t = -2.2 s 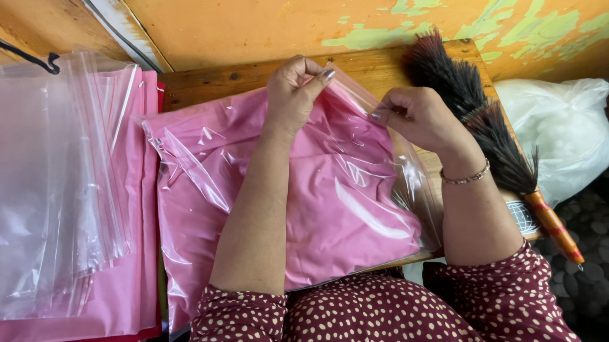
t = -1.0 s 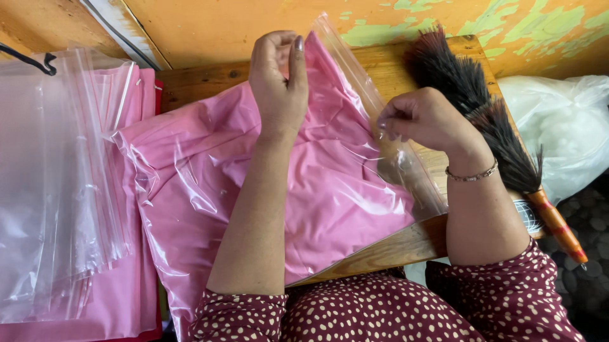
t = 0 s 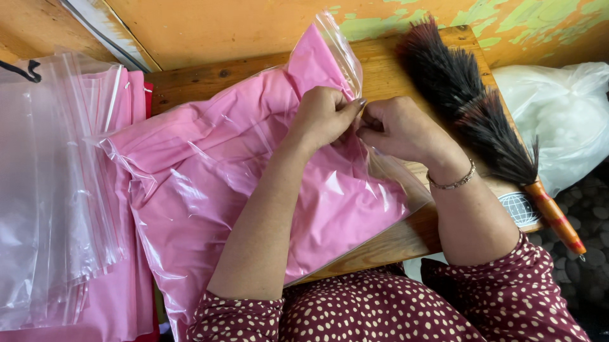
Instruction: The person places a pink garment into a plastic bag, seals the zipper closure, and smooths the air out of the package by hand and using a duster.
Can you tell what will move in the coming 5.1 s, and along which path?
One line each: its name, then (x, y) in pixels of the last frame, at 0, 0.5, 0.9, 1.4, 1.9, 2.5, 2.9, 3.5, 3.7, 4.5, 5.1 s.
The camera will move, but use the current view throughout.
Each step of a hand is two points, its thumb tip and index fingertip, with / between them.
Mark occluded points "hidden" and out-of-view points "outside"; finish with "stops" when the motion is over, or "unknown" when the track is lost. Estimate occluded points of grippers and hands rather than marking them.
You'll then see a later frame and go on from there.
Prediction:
clear zip bag containing pink garment: (262, 173) (263, 172) (262, 173) (261, 173) (260, 173) (253, 174) (250, 175) (260, 174) (253, 175) (235, 178) (232, 181)
left hand: (355, 101)/(349, 120) (352, 106)/(348, 120) (350, 116)/(348, 127) (352, 120)/(345, 128) (346, 109)/(344, 118) (326, 91)/(325, 100) (329, 88)/(310, 105) (351, 106)/(340, 113) (337, 98)/(327, 105) (304, 80)/(293, 99) (302, 82)/(292, 99)
right hand: (362, 136)/(365, 132) (366, 150)/(372, 147) (367, 154)/(379, 151) (365, 156)/(374, 155) (378, 148)/(382, 154) (383, 141)/(400, 151) (384, 149)/(417, 157) (377, 141)/(378, 146) (384, 143)/(381, 150) (386, 145)/(402, 161) (402, 156)/(432, 163)

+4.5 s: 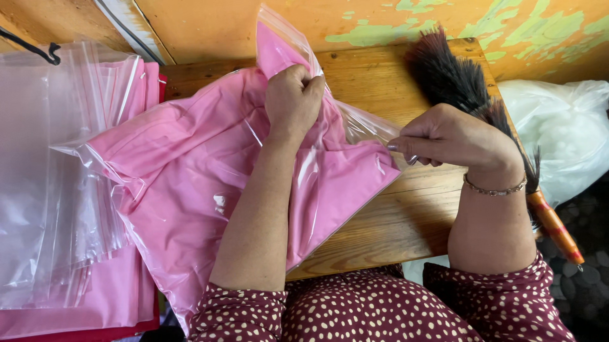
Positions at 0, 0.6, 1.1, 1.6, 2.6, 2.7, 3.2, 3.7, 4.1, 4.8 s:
clear zip bag containing pink garment: (243, 171) (241, 173) (255, 167) (262, 168) (278, 180) (275, 179) (276, 181) (281, 182) (280, 186) (288, 182)
left hand: (315, 80)/(304, 98) (313, 82)/(302, 97) (359, 97)/(350, 115) (368, 113)/(350, 74) (363, 123)/(341, 83) (360, 121)/(338, 82) (365, 127)/(342, 85) (374, 128)/(352, 86) (379, 128)/(361, 102) (350, 86)/(352, 88)
right hand: (393, 146)/(408, 162) (409, 156)/(438, 164) (378, 130)/(387, 122) (373, 116)/(386, 131) (385, 99)/(385, 103) (382, 92)/(383, 99) (382, 88)/(380, 88) (384, 72)/(383, 78) (388, 72)/(385, 78) (388, 67)/(388, 78)

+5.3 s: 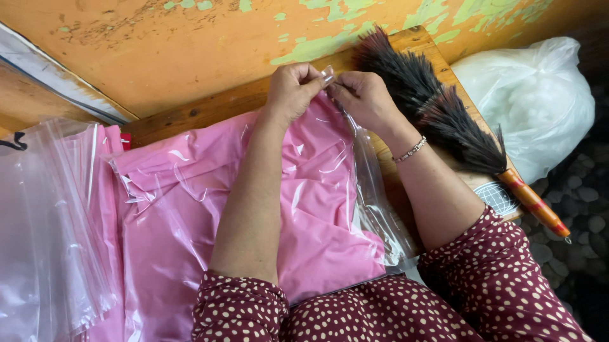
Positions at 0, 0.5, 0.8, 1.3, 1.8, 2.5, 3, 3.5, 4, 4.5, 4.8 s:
clear zip bag containing pink garment: (257, 214) (249, 213) (237, 208) (222, 208) (214, 205) (215, 203) (252, 193) (254, 192) (252, 194) (262, 200) (287, 205)
left hand: (334, 77)/(326, 88) (287, 64)/(284, 71) (259, 59)/(258, 69) (210, 78)/(208, 84) (191, 78)/(191, 87) (191, 69)/(183, 89) (284, 117)/(254, 90) (268, 159)/(243, 130) (271, 161)/(239, 130) (265, 220)/(219, 182) (282, 240)/(250, 179)
right hand: (329, 87)/(339, 102) (337, 122)/(350, 132) (339, 138)/(359, 147) (359, 152)/(377, 149) (361, 140)/(369, 154) (368, 132)/(390, 143) (360, 101)/(378, 57) (274, 174)/(279, 132) (272, 170)/(278, 128) (270, 154)/(288, 134) (293, 155)/(305, 132)

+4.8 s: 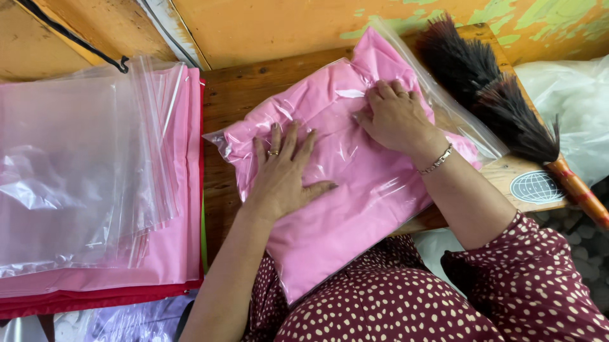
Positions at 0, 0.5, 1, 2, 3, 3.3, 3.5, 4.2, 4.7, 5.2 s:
clear zip bag containing pink garment: (343, 157) (335, 158) (340, 158) (336, 121) (345, 133) (346, 131) (342, 129) (345, 127) (340, 126) (348, 131)
left hand: (337, 183)/(316, 125) (314, 129)/(295, 90) (252, 121)/(253, 109) (312, 142)/(300, 105) (315, 164)/(302, 129) (326, 89)/(295, 76) (324, 108)/(297, 85) (326, 115)/(301, 87) (329, 115)/(302, 88) (336, 130)/(316, 99)
right hand: (355, 112)/(367, 96) (383, 85)/(367, 75) (386, 69)/(385, 65) (344, 163)/(341, 123) (356, 128)/(377, 96) (323, 140)/(317, 110) (343, 111)/(343, 79) (367, 96)/(385, 66) (389, 120)/(422, 90) (440, 108)/(439, 92)

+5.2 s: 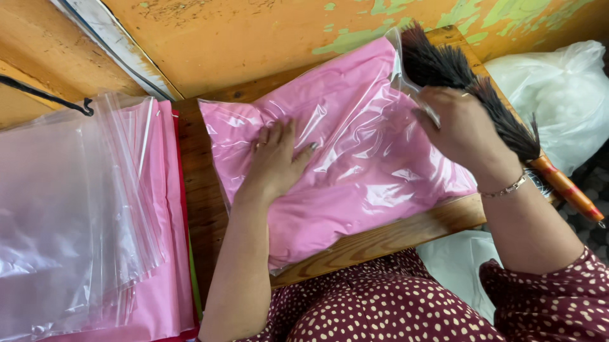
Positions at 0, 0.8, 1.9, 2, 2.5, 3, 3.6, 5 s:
clear zip bag containing pink garment: (330, 150) (331, 145) (324, 152) (325, 152) (330, 150) (328, 151) (330, 152) (316, 162)
black feather duster with orange handle: (490, 109) (359, 183) (454, 136) (384, 153) (380, 176) (394, 207) (402, 184) (444, 158)
left hand: (317, 152)/(294, 120) (300, 143)/(266, 114) (311, 140)/(255, 110) (311, 144)/(254, 111) (278, 114)/(231, 108) (263, 112)/(240, 116) (299, 126)/(258, 116) (322, 161)/(279, 132)
right hand: (419, 118)/(416, 102) (352, 184)/(333, 166) (428, 110)/(414, 81) (376, 154)/(348, 127) (340, 177)/(328, 170) (369, 216)/(352, 200) (370, 187)/(363, 176) (416, 150)/(408, 119)

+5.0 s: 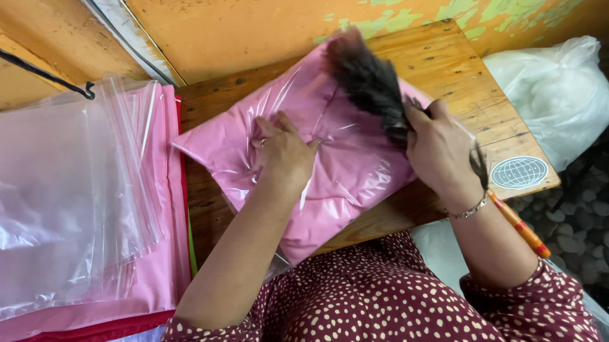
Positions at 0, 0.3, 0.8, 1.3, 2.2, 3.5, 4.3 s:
clear zip bag containing pink garment: (314, 147) (319, 151) (343, 162) (327, 191) (321, 178) (318, 176) (320, 172)
black feather duster with orange handle: (438, 143) (441, 145) (408, 127) (443, 128) (375, 151) (414, 159) (348, 194)
left hand: (320, 146)/(278, 116) (310, 123)/(270, 114) (348, 140)/(326, 103) (317, 163)/(285, 139) (322, 135)/(297, 102) (317, 129)/(293, 102) (283, 113)/(246, 85)
right hand: (411, 135)/(405, 106) (412, 134)/(417, 109) (389, 129)/(379, 90) (413, 117)/(404, 93) (351, 153)/(328, 133) (403, 157)/(399, 127) (345, 206)/(326, 180)

